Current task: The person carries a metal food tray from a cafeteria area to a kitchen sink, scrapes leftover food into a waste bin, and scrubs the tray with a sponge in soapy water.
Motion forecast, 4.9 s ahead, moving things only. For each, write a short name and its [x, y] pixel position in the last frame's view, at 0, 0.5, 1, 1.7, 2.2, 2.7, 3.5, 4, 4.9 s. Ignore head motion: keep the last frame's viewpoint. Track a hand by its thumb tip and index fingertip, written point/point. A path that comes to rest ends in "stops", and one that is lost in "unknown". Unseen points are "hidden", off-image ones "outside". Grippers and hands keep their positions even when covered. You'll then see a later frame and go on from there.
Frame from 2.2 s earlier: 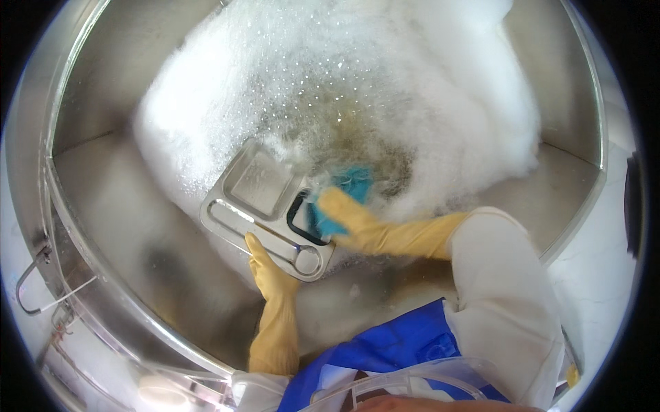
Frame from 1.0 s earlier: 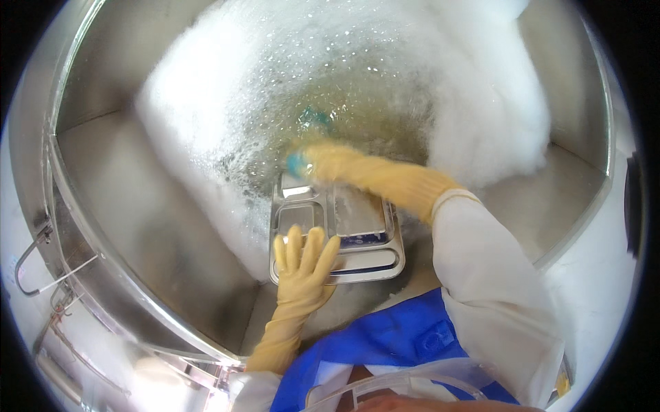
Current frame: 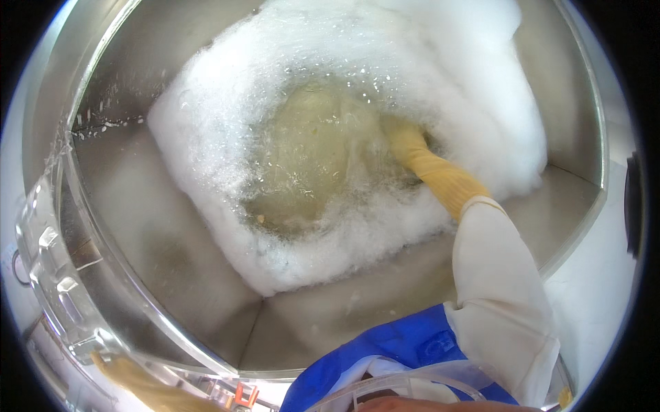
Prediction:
steel compartment food tray: hidden [335, 164] [325, 205] [305, 223] [289, 211] [364, 137] [334, 120] [305, 164] [38, 316]
teal scrubbing cloth: [380, 190] [358, 228] [349, 148] [298, 167] [328, 241] [316, 249] [390, 70] [321, 168] hidden
left hand: [95, 337]/[99, 339] [323, 218]/[331, 216] [328, 254]/[330, 252] [271, 248]/[296, 247] [246, 241]/[271, 239] [269, 274]/[259, 257] [278, 127]/[278, 127] [269, 165]/[280, 164] [86, 321]/[84, 322]
right hand: [384, 140]/[390, 132] [356, 224]/[363, 212] [336, 157]/[337, 143] [273, 191]/[271, 169] [333, 279]/[313, 264] [306, 259]/[312, 236] [369, 70]/[376, 65] [328, 185]/[317, 160] [449, 90]/[454, 68]

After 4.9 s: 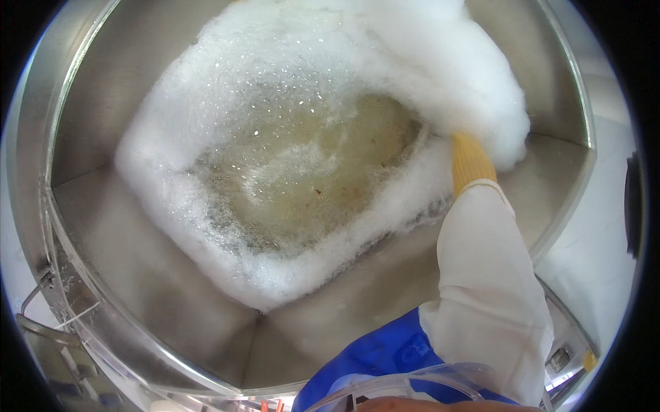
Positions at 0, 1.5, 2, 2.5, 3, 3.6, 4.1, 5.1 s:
steel compartment food tray: [64, 366] hidden [111, 288] stops
teal scrubbing cloth: hidden [321, 168] [425, 144] [419, 5] hidden [462, 96] [568, 213] [571, 208]
left hand: [115, 362]/[112, 363] [144, 342]/[136, 335] [157, 340]/[140, 335] [181, 339]/[140, 338] [183, 343]/[143, 341] [184, 342]/[143, 339] [187, 327]/[152, 332] [316, 394]/[308, 389]
right hand: [414, 89]/[416, 66] [307, 211]/[296, 196] [361, 159]/[358, 143] outside unknown

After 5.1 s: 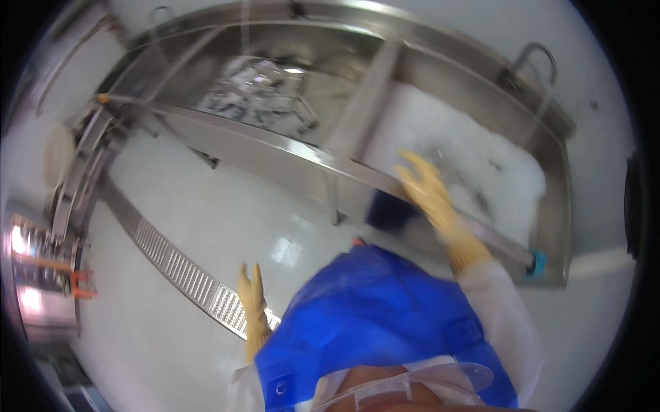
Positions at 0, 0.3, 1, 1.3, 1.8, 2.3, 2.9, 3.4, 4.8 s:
left hand: [258, 265]/[246, 263] [277, 209]/[253, 187] [316, 127]/[320, 99] [278, 172]/[268, 140] [245, 259]/[251, 268] [294, 235]/[304, 249] [366, 199]/[360, 212] [339, 240]/[323, 240] [201, 372]/[202, 376]
right hand: [411, 170]/[413, 156] [297, 172]/[290, 156] [244, 156]/[244, 151] [247, 197]/[246, 191] [306, 192]/[300, 185] [447, 185]/[445, 190] [407, 211]/[407, 214] [439, 199]/[438, 204] [309, 232]/[319, 232]

